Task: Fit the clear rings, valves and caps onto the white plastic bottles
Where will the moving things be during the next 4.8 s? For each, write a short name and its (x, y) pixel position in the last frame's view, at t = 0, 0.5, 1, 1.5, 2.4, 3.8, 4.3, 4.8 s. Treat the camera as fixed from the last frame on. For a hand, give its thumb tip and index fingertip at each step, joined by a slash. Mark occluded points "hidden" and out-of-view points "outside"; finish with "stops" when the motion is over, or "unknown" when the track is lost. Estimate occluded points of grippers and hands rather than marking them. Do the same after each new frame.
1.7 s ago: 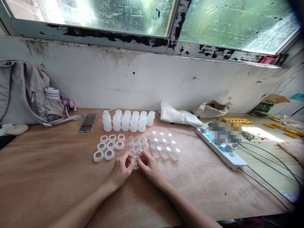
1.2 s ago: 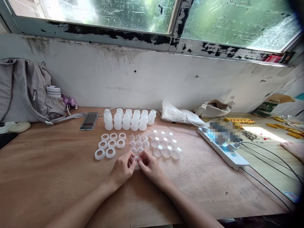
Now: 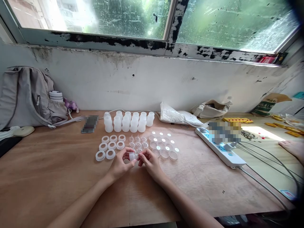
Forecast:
clear ring with valve: (133, 156) (141, 154) (142, 153) (142, 154) (141, 149) (140, 158) (139, 158) (142, 157)
white plastic bottle: (117, 125) (119, 125) (119, 126) (124, 154) (129, 155) (127, 162) (127, 162) (132, 166)
left hand: (136, 160)/(135, 152) (119, 126)/(118, 119) (118, 125)/(117, 124) (122, 153)/(121, 144) (128, 161)/(129, 149) (130, 168)/(132, 153) (130, 168)/(132, 153) (138, 170)/(139, 162)
right hand: (140, 153)/(141, 157) (147, 149)/(146, 154) (149, 148)/(149, 153) (148, 149)/(148, 154) (147, 149)/(147, 148) (144, 152)/(150, 161) (144, 151)/(150, 163) (141, 158)/(139, 154)

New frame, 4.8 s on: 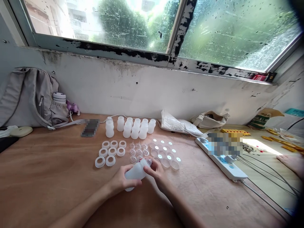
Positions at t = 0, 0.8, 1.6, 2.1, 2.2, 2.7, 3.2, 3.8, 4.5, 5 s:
clear ring with valve: (145, 165) (136, 156) (139, 157) (139, 162) (139, 163) (140, 164) (140, 168) (146, 178) (144, 175) (137, 156)
white plastic bottle: (134, 174) (127, 170) (130, 161) (130, 164) (130, 165) (131, 167) (129, 170) (135, 182) (134, 178) (128, 160)
clear dome cap: (157, 161) (157, 161) (157, 162) (156, 156) (154, 158) (147, 165) (145, 168) (151, 177) (148, 175) (142, 155)
left hand: (141, 180)/(141, 171) (133, 176)/(136, 169) (134, 169)/(131, 157) (134, 173)/(134, 158) (134, 174)/(134, 158) (134, 175)/(134, 159) (131, 177)/(134, 162) (133, 185)/(139, 168) (134, 183)/(138, 166) (131, 168)/(129, 152)
right hand: (144, 166)/(142, 161) (131, 153)/(130, 151) (162, 159)/(160, 155) (162, 157)/(160, 150) (162, 158)/(159, 151) (151, 164)/(150, 158) (142, 158)/(146, 166) (149, 164)/(147, 174) (146, 161)/(147, 172) (139, 152)/(139, 152)

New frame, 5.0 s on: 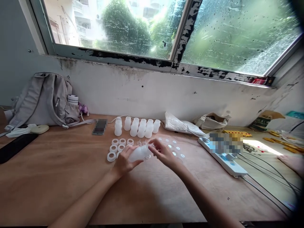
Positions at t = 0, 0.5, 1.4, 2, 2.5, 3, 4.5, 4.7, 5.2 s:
clear ring with valve: (146, 151) (132, 125) (127, 120) stops
white plastic bottle: (137, 155) (128, 131) (126, 128) stops
clear dome cap: (151, 149) (135, 121) (128, 116) (127, 119) stops
clear screw ring: (119, 155) (119, 155) (121, 154) (123, 157) (136, 156) (140, 159) stops
clear nipple valve: (147, 155) (147, 155) (147, 155) (147, 155) (149, 153) (146, 156) (144, 160) stops
left hand: (141, 161)/(139, 147) (119, 141)/(119, 136) (126, 155)/(121, 150) (126, 157)/(124, 151) (136, 160)/(139, 152) (141, 163)/(142, 153) (141, 163)/(142, 157) stops
right hand: (149, 147)/(148, 147) (134, 124)/(135, 120) (127, 121)/(125, 118) (142, 138)/(141, 138) (148, 156)/(147, 153) (149, 158)/(146, 155) (146, 161)/(143, 159) stops

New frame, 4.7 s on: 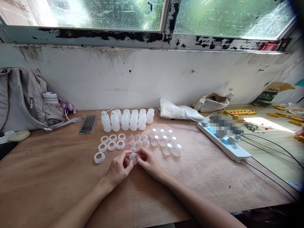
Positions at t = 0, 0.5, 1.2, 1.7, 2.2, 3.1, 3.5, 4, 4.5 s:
left hand: (132, 161)/(133, 154) (131, 162)/(133, 154) (130, 158)/(132, 154) (132, 158)/(132, 159) (133, 159)/(133, 159) (133, 157)/(133, 155) (132, 160)/(132, 160) (131, 162)/(133, 159) (128, 159)/(130, 155)

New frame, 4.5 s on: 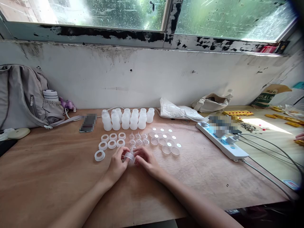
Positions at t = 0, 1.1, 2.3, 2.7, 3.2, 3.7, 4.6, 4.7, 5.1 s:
white plastic bottle: (125, 122) (125, 122) (127, 123) (126, 132) (124, 150) (126, 152) (130, 154) stops
clear screw ring: (129, 156) (131, 153) (143, 145) (142, 146) (142, 146) (142, 147) (141, 149) stops
clear nipple valve: (131, 158) (136, 154) (147, 145) (146, 146) (146, 146) (146, 147) (145, 149) stops
left hand: (129, 157)/(130, 153) (134, 158)/(132, 148) (128, 121)/(126, 119) (123, 130)/(121, 129) (120, 152)/(120, 150) (128, 157)/(120, 143) (134, 159)/(131, 147) stops
right hand: (136, 157)/(134, 152) (138, 152)/(138, 153) (150, 141)/(149, 147) (149, 142)/(149, 148) (149, 142)/(148, 148) (149, 142)/(148, 148) (148, 144)/(148, 150) (148, 144)/(150, 151) (146, 144)/(153, 153)

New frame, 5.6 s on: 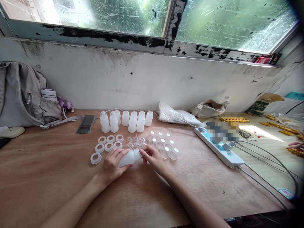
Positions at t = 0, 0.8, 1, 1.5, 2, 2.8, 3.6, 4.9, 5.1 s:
white plastic bottle: (127, 159) (129, 159) (130, 168) (132, 177) (135, 180) (138, 173) (129, 156) (127, 158) (127, 160)
clear screw ring: (137, 154) (137, 152) (139, 155) (142, 159) (144, 160) (146, 161) (135, 148) (138, 153) (139, 156)
clear nipple valve: (141, 153) (141, 150) (142, 151) (144, 155) (145, 157) hidden (137, 144) (143, 152) (143, 155)
clear dome cap: (152, 144) (152, 144) (152, 144) (152, 144) (152, 144) (152, 144) (152, 146) (144, 151) (144, 155)
left hand: (130, 163)/(130, 150) (134, 165)/(133, 154) (136, 165)/(137, 166) (134, 162)/(144, 175) (139, 169)/(146, 176) (141, 182)/(142, 169) (134, 163)/(130, 150) (132, 163)/(130, 150) (132, 166)/(131, 152)
right hand: (141, 150)/(142, 155) (139, 158)/(139, 155) (141, 158)/(136, 151) (144, 157)/(135, 154) (140, 157)/(136, 155) (139, 161)/(139, 162) (152, 145)/(152, 142) (146, 149)/(147, 147) (145, 149)/(146, 152)

